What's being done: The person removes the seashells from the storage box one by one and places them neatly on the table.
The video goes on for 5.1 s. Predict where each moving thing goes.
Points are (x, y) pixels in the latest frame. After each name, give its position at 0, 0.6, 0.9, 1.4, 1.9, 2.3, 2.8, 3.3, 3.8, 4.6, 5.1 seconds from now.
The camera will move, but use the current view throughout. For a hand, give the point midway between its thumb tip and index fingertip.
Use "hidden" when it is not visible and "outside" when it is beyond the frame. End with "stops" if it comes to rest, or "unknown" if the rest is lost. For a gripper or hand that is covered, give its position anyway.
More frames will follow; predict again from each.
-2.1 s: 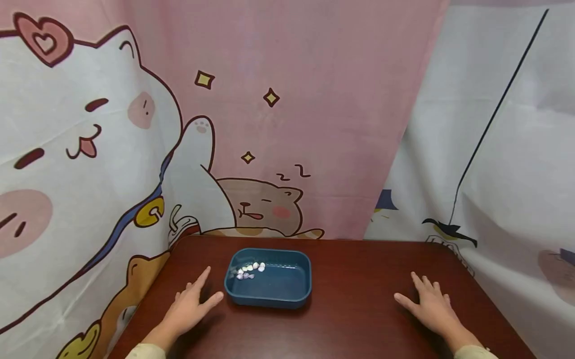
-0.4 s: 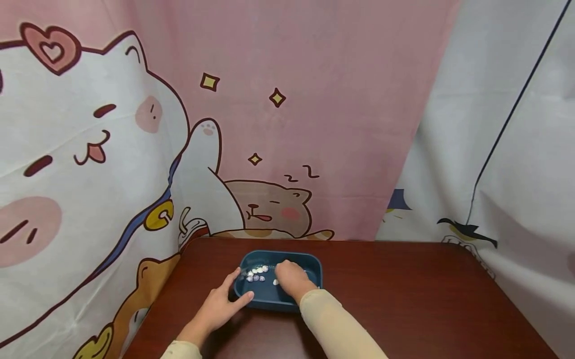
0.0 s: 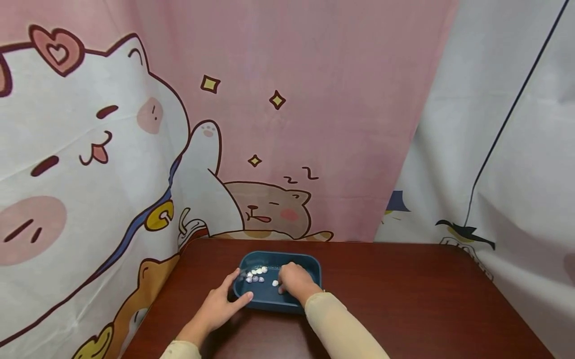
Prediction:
small pale pink seashell: hidden hidden hidden (314, 264) (326, 279) (336, 290) (337, 290) (337, 291) (337, 290) hidden hidden
right hand: (286, 290) (286, 292) (286, 290) (316, 269) (342, 294) (340, 293) (342, 294) (341, 291) (345, 283) (339, 292) (339, 291)

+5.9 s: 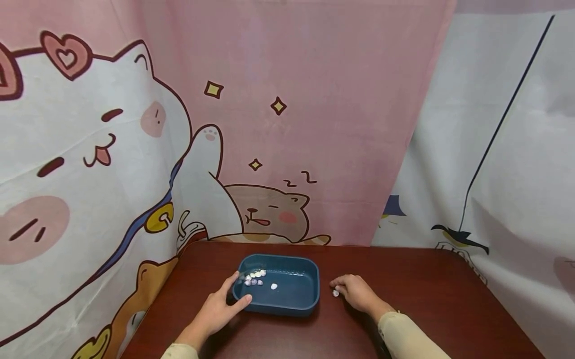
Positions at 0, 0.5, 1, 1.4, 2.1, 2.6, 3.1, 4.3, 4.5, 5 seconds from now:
small white seashell: (273, 286) (273, 286) (273, 286) hidden hidden hidden hidden hidden (351, 299) (347, 297)
right hand: (340, 289) (338, 296) (322, 270) (277, 289) (281, 296) (288, 298) (285, 298) (359, 304) (360, 300) (356, 298)

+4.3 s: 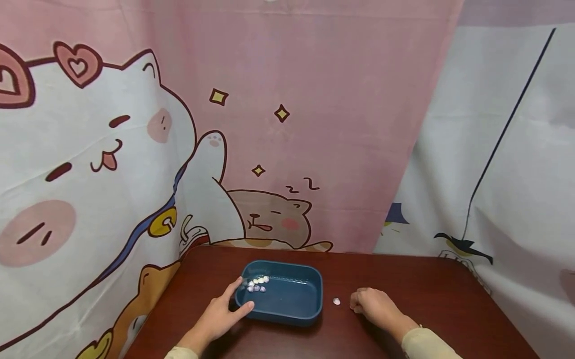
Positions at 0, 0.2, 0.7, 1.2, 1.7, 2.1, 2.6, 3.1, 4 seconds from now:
right hand: (361, 312) (361, 308) (358, 305) (349, 303) (351, 300) (349, 306) (349, 307) (349, 306) (331, 273)

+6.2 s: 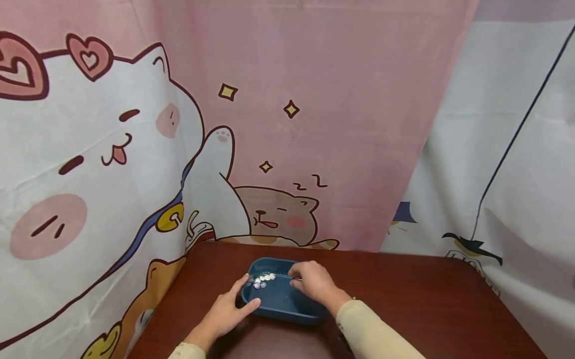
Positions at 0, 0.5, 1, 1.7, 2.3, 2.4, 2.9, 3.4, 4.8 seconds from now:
right hand: (299, 282) (363, 300) (360, 300) (359, 301) (356, 301) (356, 302) (361, 304) (361, 303) (285, 287)

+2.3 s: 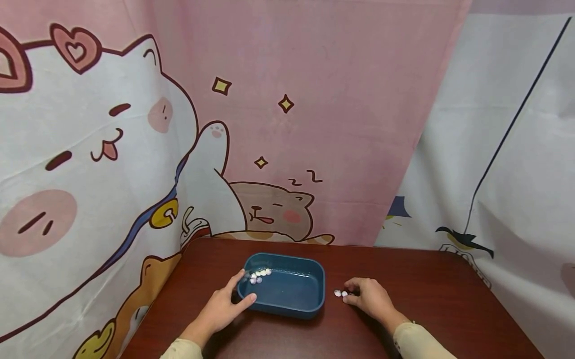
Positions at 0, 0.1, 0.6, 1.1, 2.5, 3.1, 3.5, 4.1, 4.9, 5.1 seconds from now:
small whitish seashell: (268, 271) (268, 271) (268, 271) (268, 271) hidden (321, 265) (363, 291) (357, 294) stops
right hand: (351, 295) (351, 296) (356, 298) (356, 297) (280, 282) (327, 267) (367, 286) (362, 288) (361, 287) (358, 267)

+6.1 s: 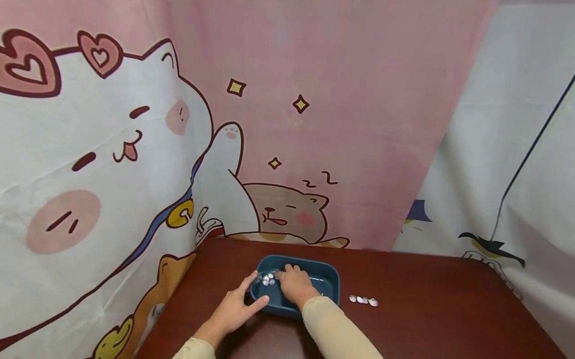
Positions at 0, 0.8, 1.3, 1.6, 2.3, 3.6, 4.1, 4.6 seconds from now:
small white seashell: (285, 282) (299, 295) (301, 292) (302, 292) (297, 292) (385, 303) stops
right hand: (284, 281) (303, 297) (308, 293) (307, 292) (304, 295) (393, 307) stops

